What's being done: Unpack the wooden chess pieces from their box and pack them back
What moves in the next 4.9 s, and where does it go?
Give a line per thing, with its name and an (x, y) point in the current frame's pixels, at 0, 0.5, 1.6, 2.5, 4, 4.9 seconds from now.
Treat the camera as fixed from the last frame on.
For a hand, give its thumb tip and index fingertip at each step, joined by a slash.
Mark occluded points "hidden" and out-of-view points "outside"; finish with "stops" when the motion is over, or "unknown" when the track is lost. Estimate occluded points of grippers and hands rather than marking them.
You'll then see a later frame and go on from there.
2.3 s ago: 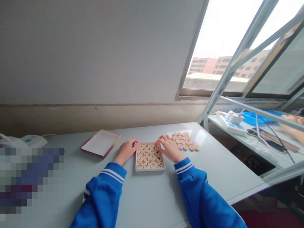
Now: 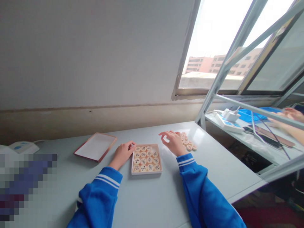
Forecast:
right hand: (164, 138)/(160, 136) (158, 143)/(155, 142) (163, 138)/(164, 143) (154, 156)/(154, 152) (156, 161)/(156, 157) (163, 152)/(163, 151)

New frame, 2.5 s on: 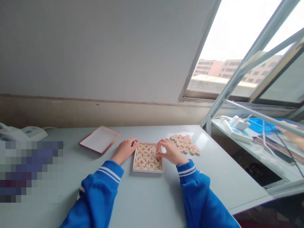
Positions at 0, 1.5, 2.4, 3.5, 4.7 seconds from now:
round wooden chess piece: (159, 167) (159, 167) (159, 167) (175, 150) hidden
round wooden chess piece: hidden hidden (151, 149) (151, 149) (168, 140)
right hand: (156, 155)/(156, 152) (157, 161)/(158, 156) (165, 153)/(165, 152) (175, 149)/(176, 148) (168, 138)/(169, 137)

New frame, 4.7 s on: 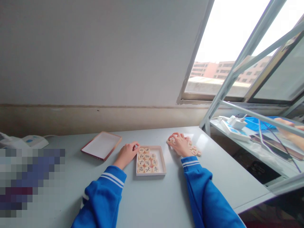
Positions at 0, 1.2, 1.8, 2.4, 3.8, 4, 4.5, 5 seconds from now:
round wooden chess piece: (153, 156) (164, 150) (165, 147) hidden hidden hidden hidden hidden
round wooden chess piece: (153, 163) (153, 163) (153, 163) (153, 163) (151, 161) (150, 161) (165, 149) hidden
right hand: (169, 141)/(170, 139) (167, 150)/(163, 147) (167, 149)/(165, 148) (170, 145)/(167, 137) (151, 166)/(149, 159) (151, 165)/(150, 161) (165, 150)/(162, 149) unknown

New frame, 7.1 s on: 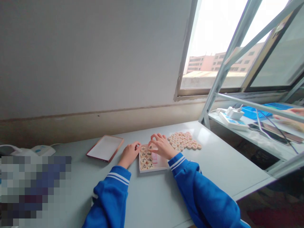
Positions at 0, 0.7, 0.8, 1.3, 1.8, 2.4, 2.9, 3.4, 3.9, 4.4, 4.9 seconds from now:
round wooden chess piece: (149, 148) (168, 146) hidden hidden hidden hidden hidden hidden hidden hidden hidden
round wooden chess piece: (149, 154) (149, 154) (153, 154) (177, 152) (184, 152) hidden hidden hidden hidden hidden hidden
round wooden chess piece: (149, 160) (149, 160) (149, 160) (149, 160) (149, 160) (148, 152) (166, 141) hidden hidden hidden hidden
round wooden chess piece: (150, 165) (150, 165) (150, 165) (150, 165) (150, 165) (150, 165) (150, 165) (148, 161) (170, 150) hidden hidden
round wooden chess piece: hidden hidden hidden hidden (142, 167) (142, 167) (142, 167) (142, 167) (142, 167) (145, 165) (170, 152)
right hand: (150, 150)/(149, 145) (171, 147)/(170, 143) (174, 151)/(173, 146) (176, 153)/(176, 148) (183, 152)/(186, 151) (148, 154)/(146, 151) (169, 145)/(168, 141) (151, 163)/(147, 156) (172, 150)/(171, 143) (151, 167)/(146, 164) (173, 153)/(173, 150)

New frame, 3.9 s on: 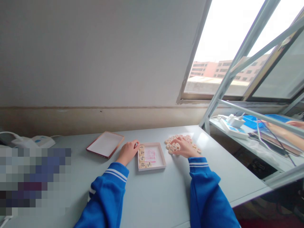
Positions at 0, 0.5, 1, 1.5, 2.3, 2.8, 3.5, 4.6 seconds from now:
round wooden chess piece: (148, 165) (147, 164) (172, 153) hidden hidden hidden hidden hidden
round wooden chess piece: (142, 148) (142, 148) (142, 148) (142, 148) (160, 143) hidden hidden hidden
round wooden chess piece: (142, 153) (142, 153) (142, 153) (142, 153) (142, 153) (137, 153) (161, 147) hidden
round wooden chess piece: (142, 159) (142, 159) (142, 159) (142, 159) (142, 159) (142, 159) (142, 159) (165, 153)
left hand: (139, 144)/(139, 147) (139, 144)/(139, 147) (139, 144)/(139, 147) (139, 145)/(140, 146) (133, 144)/(135, 143) stops
right hand: (172, 151)/(171, 145) (151, 166)/(146, 164) (173, 155)/(173, 151) (166, 150)/(164, 148) (161, 143)/(162, 141) (141, 158)/(137, 152) (162, 148)/(162, 145) (168, 155)/(165, 150)

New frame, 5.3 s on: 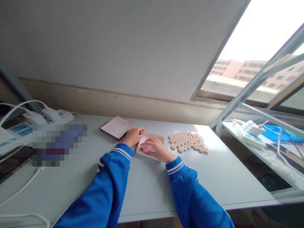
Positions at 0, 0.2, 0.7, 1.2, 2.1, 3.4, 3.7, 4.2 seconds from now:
folded pink chessboard sheet: (148, 148) (148, 148) (148, 148) (148, 148) (160, 154) (165, 171) (151, 153) (152, 154)
round wooden chess piece: (142, 149) (144, 150) (152, 147) (175, 151) hidden hidden hidden hidden
left hand: (144, 132)/(145, 133) (143, 132)/(145, 133) (143, 132)/(144, 133) (143, 132)/(144, 133) (136, 139)/(137, 134) (143, 136)/(144, 131) (143, 133)/(144, 133) (148, 141)/(145, 141)
right hand: (144, 153)/(140, 147) (147, 151)/(146, 145) (152, 151)/(150, 145) (178, 152)/(177, 147) (156, 148)/(155, 147) (159, 148)/(157, 142) (146, 137)/(149, 134) (150, 136)/(153, 135)

